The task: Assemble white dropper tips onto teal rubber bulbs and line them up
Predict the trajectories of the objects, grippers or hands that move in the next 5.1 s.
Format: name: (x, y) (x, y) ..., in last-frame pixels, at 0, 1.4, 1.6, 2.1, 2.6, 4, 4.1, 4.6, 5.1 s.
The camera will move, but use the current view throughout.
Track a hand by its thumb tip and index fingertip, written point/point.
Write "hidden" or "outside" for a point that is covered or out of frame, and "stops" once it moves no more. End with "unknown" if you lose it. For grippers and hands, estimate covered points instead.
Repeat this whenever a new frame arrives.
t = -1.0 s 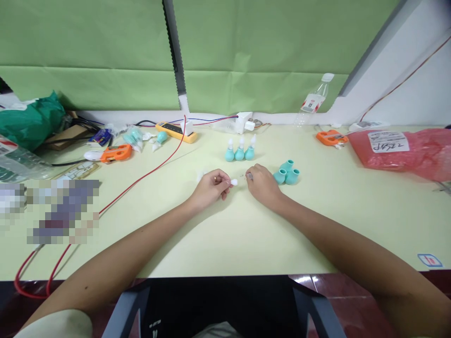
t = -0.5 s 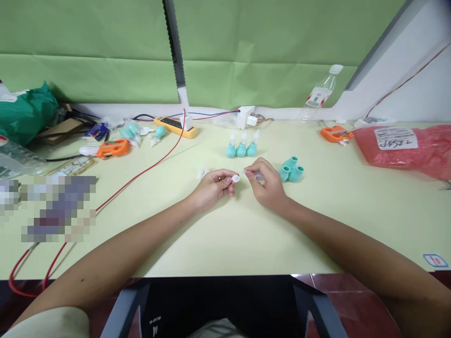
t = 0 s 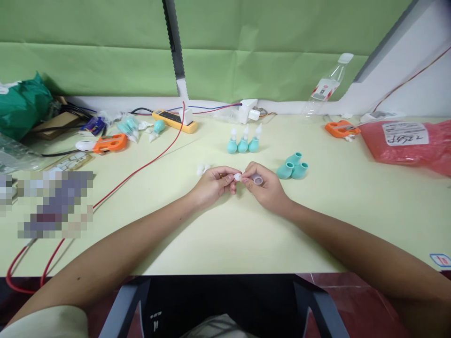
clear plastic connector: (258, 179) (260, 185) (260, 177) (259, 177) (260, 173) (259, 177) (258, 177) (258, 176) (249, 177)

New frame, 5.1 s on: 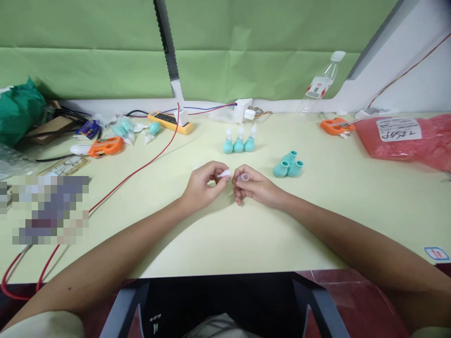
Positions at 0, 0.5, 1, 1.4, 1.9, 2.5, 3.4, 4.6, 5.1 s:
white dropper tip: (225, 174) (231, 181) (236, 187) (237, 189) (229, 173) (230, 177) (224, 178) (232, 186) (229, 180)
clear plastic connector: (244, 177) (243, 184) (242, 189) (242, 191) (237, 175) (239, 179) (236, 181) (242, 185) (243, 190)
teal rubber bulb: (280, 170) (280, 170) (280, 170) (280, 170) (280, 170) (278, 169) (251, 183) (251, 185) (252, 190)
left hand: (231, 179)/(229, 175) (234, 185)/(238, 182) (232, 189)/(236, 192) (230, 190)/(238, 193) (230, 179)/(226, 179) (231, 180)/(228, 181) (229, 179)/(230, 179) (235, 190)/(237, 192) (229, 194)/(240, 199)
right hand: (235, 183)/(235, 180) (236, 187)/(241, 189) (239, 190)/(242, 192) (237, 190)/(242, 193) (266, 171)/(252, 159) (282, 168)/(279, 165) (244, 191)/(245, 193) (247, 187)/(251, 188) (250, 194)/(259, 196)

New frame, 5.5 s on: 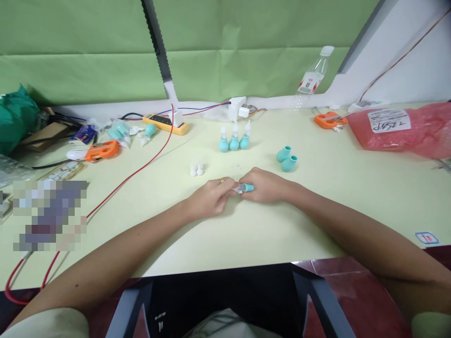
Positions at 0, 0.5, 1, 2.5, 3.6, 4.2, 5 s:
white dropper tip: (222, 172) (217, 164) (206, 120) (211, 131) stops
clear plastic connector: (238, 189) (225, 172) (207, 130) (212, 137) stops
teal rubber bulb: (248, 188) (233, 181) (209, 140) (213, 146) stops
left hand: (231, 192)/(238, 193) (224, 166)/(224, 167) (209, 120)/(207, 128) (194, 152)/(197, 152) (216, 178)/(217, 175) (233, 185)/(232, 179) (229, 189)/(241, 172)
right hand: (245, 193)/(254, 194) (237, 186)/(227, 183) (229, 190)/(227, 194) (233, 184)/(235, 188) (242, 171)/(240, 169) (244, 169)/(243, 168) (239, 171)/(234, 171)

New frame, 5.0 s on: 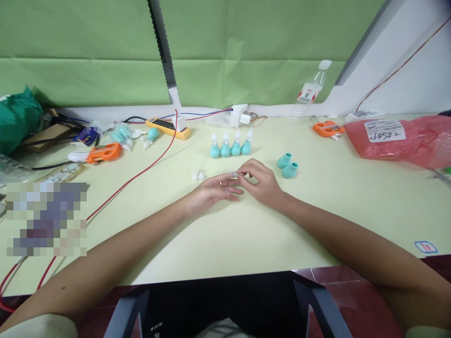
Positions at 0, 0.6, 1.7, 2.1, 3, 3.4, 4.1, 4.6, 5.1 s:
clear plastic connector: (234, 176) (238, 174) (239, 177) (239, 179) (239, 180) (238, 180) (239, 181) (240, 181) (254, 159)
right hand: (241, 176)/(236, 176) (236, 178)/(235, 173) (238, 181)/(236, 177) (238, 183)/(231, 176) (237, 184)/(232, 183) (236, 182)/(232, 185) (235, 182)/(231, 186) (235, 184)/(230, 186) (252, 161)/(249, 162)

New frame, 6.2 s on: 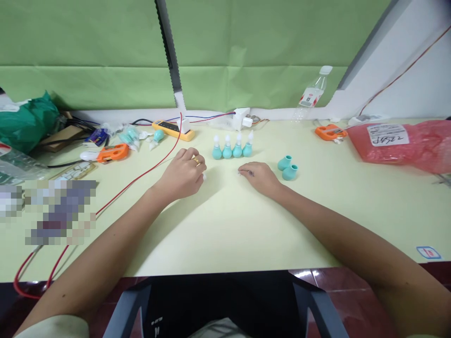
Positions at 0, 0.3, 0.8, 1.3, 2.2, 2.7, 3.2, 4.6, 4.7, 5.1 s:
white dropper tip: (204, 177) (204, 175) (231, 182) (231, 181) (232, 182) (233, 183) (234, 186) (229, 179) stops
clear plastic connector: (251, 173) (251, 174) (257, 176) (251, 185) (252, 184) (251, 182) (251, 180) (242, 179) (241, 180) (238, 181)
left hand: (202, 173)/(205, 174) (201, 174)/(204, 176) (230, 180)/(226, 183) (230, 181)/(231, 179) (232, 182)/(233, 181) (233, 183)/(234, 183) (234, 186)/(236, 185) (233, 184)/(234, 178) stops
right hand: (243, 171)/(238, 174) (246, 172)/(242, 174) (246, 174)/(244, 175) (239, 183)/(237, 184) (238, 183)/(238, 186) (235, 184)/(241, 186) (235, 187)/(237, 182) (238, 186)/(240, 178) (236, 187)/(239, 181) (236, 185)/(234, 184)

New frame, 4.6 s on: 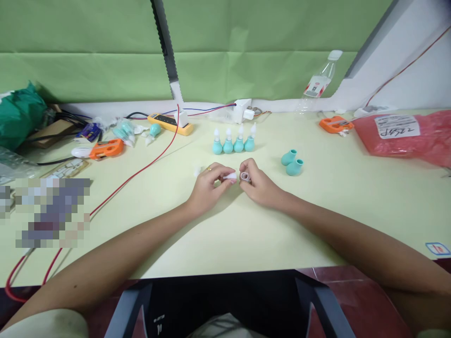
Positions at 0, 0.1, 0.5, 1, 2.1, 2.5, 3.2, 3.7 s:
white dropper tip: (231, 176) (233, 176) (231, 176) (232, 167) (236, 180) (233, 177) (228, 174) (204, 153)
clear plastic connector: (245, 176) (243, 176) (240, 177) (239, 171) (243, 182) (242, 181) (237, 175) (212, 161)
teal rubber bulb: (288, 158) (288, 158) (288, 158) (288, 158) (288, 158) (288, 158) (287, 158) (228, 192)
left hand: (235, 180)/(236, 175) (235, 181)/(237, 176) (235, 181)/(235, 176) (237, 173)/(233, 173) (239, 183)/(238, 184) (239, 182)/(235, 178) (232, 178)/(232, 175) (206, 151)/(209, 154)
right hand: (240, 183)/(242, 174) (238, 183)/(241, 177) (238, 181)/(235, 180) (235, 175)/(235, 176) (232, 186)/(234, 177) (234, 189)/(230, 171) (286, 148)/(291, 150) (227, 198)/(225, 191)

